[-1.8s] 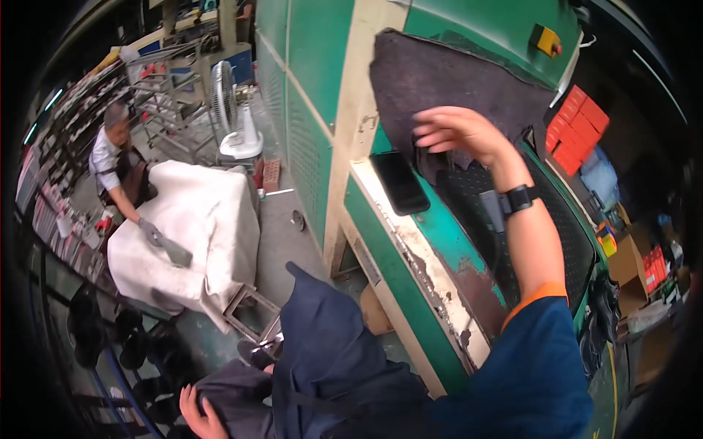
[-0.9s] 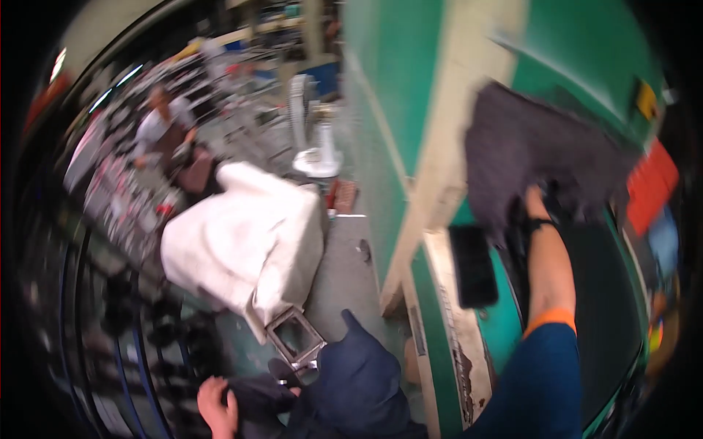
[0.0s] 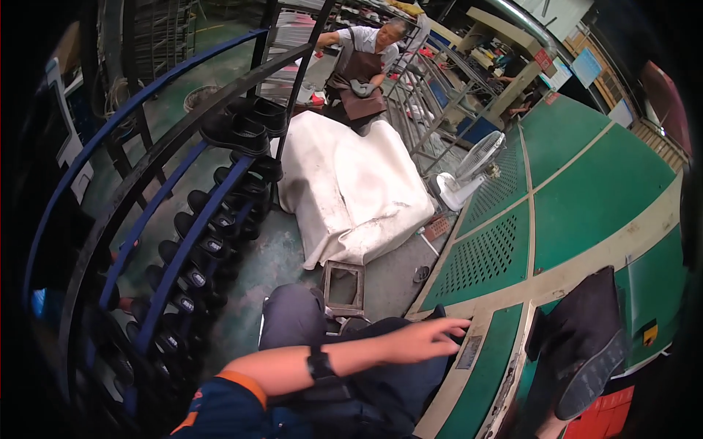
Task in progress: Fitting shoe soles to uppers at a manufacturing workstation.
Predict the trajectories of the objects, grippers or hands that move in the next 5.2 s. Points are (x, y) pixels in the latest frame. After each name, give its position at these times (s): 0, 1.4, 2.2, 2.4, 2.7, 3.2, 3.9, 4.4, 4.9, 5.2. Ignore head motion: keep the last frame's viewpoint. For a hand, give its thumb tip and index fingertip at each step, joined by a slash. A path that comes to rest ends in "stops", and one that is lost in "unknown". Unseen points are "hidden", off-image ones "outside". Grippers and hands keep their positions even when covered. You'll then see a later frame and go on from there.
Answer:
black slip-on shoe: (591, 379) (357, 357) (356, 360) (358, 356) (357, 355) (343, 357) (348, 365) (352, 348) (356, 345) (359, 343)
left hand: (452, 347)/(462, 324) (378, 302)/(380, 314) (378, 316)/(380, 315) (374, 318)/(374, 315) (379, 315)/(378, 306) (363, 294)/(371, 299) (361, 320)/(372, 321) (347, 335)/(357, 338) (356, 360)/(356, 345) (355, 367)/(361, 344)
right hand: (582, 385)/(576, 361) (393, 311)/(384, 315) (400, 321)/(386, 320) (396, 319)/(381, 319) (392, 318)/(374, 317) (373, 308)/(364, 312) (382, 325)/(369, 329) (397, 296)/(383, 299) (409, 289)/(391, 284) (397, 305)/(381, 300)

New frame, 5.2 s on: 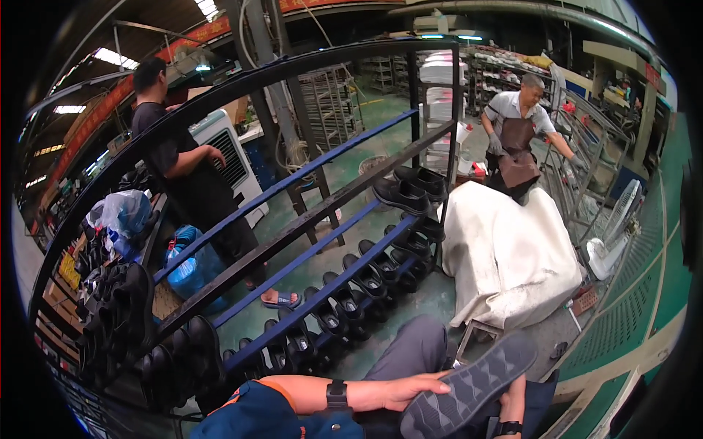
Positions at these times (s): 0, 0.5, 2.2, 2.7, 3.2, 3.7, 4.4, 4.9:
black slip-on shoe: (469, 386) (396, 328) (345, 251) stops
green shoe last: hidden (538, 284) (519, 155) stops
left hand: (448, 389)/(465, 378) (376, 350)/(397, 322) (441, 344)/(447, 340) (463, 359)/(466, 353) (464, 360)/(468, 354) (548, 410)/(578, 379) (464, 388)/(459, 375) (481, 364)/(484, 364)
right hand: (517, 358)/(505, 352) (550, 311)/(538, 300) unknown

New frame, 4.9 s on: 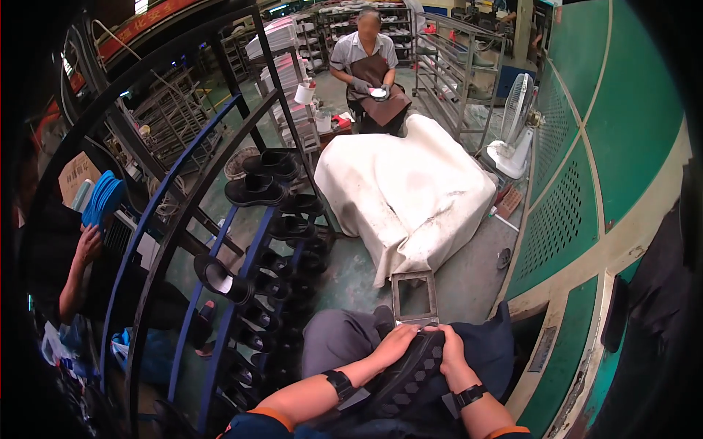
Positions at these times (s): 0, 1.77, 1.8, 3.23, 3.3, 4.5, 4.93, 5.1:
black slip-on shoe: (406, 373) (393, 369) (397, 366) (373, 296) (383, 304) (247, 233) stops
left hand: (414, 329)/(419, 326) (390, 338)/(397, 331) (390, 345)/(392, 333) (327, 370)/(300, 306) (332, 354)/(312, 305) (348, 327)/(344, 308) (335, 326)/(332, 308) (331, 327)/(329, 310)
right hand: (442, 325)/(426, 330) (421, 319)/(406, 323) (429, 312)/(413, 318) (413, 278)/(381, 277) (402, 298)/(360, 304) (490, 338)/(480, 333) (479, 366)/(471, 352) (481, 368)/(473, 350)

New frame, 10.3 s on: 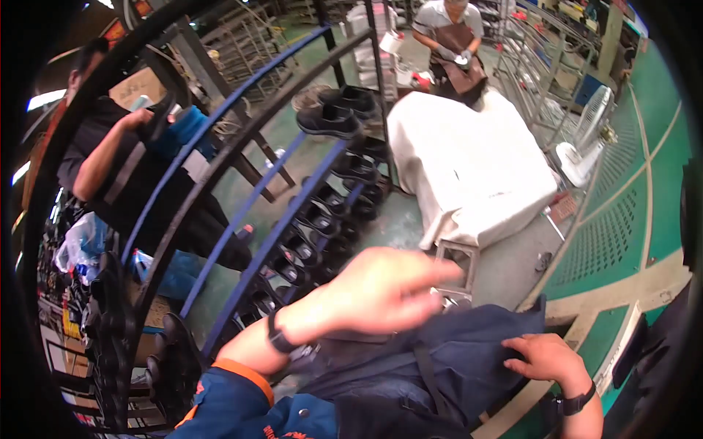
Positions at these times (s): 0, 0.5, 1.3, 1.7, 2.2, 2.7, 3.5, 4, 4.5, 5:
black slip-on shoe: hidden hidden hidden hidden hidden hidden (439, 339) (437, 335) (427, 342) (424, 348)
left hand: (432, 296)/(450, 274) (383, 247)/(381, 245) (374, 234)/(370, 235) (392, 231)/(387, 230) (422, 253)/(418, 249) (467, 291)/(471, 288) (456, 323)/(462, 314) (468, 284)/(475, 290) (457, 277)/(467, 291) (452, 291)/(465, 299)

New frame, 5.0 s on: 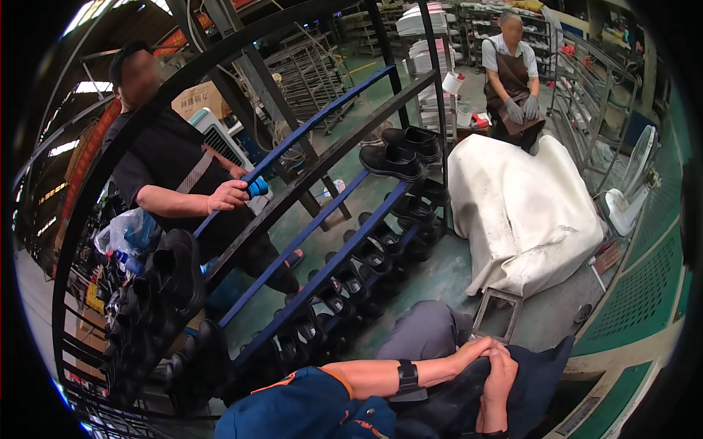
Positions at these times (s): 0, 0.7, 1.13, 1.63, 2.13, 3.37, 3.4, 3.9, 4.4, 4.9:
black slip-on shoe: (456, 393) (472, 384) (465, 388) (411, 316) (416, 332) (316, 237) stops
green shoe last: hidden hidden hidden (493, 367) (501, 112) (501, 112) (501, 112) hidden hidden hidden
left hand: (491, 341)/(502, 350) (467, 373)/(476, 378) (459, 384)/(465, 367) (381, 345)/(423, 323) (400, 365)/(399, 321) (451, 306)/(451, 298) (450, 305)/(450, 297) outside/(363, 436) unknown
right hand: (493, 353)/(481, 355) (535, 322)/(514, 322) (532, 328)/(519, 325) (504, 372)/(493, 346) (458, 315)/(428, 308) (576, 390)/(573, 378) (569, 397)/(569, 382) (556, 415)/(561, 394) (557, 413)/(562, 395) (548, 426)/(553, 406)

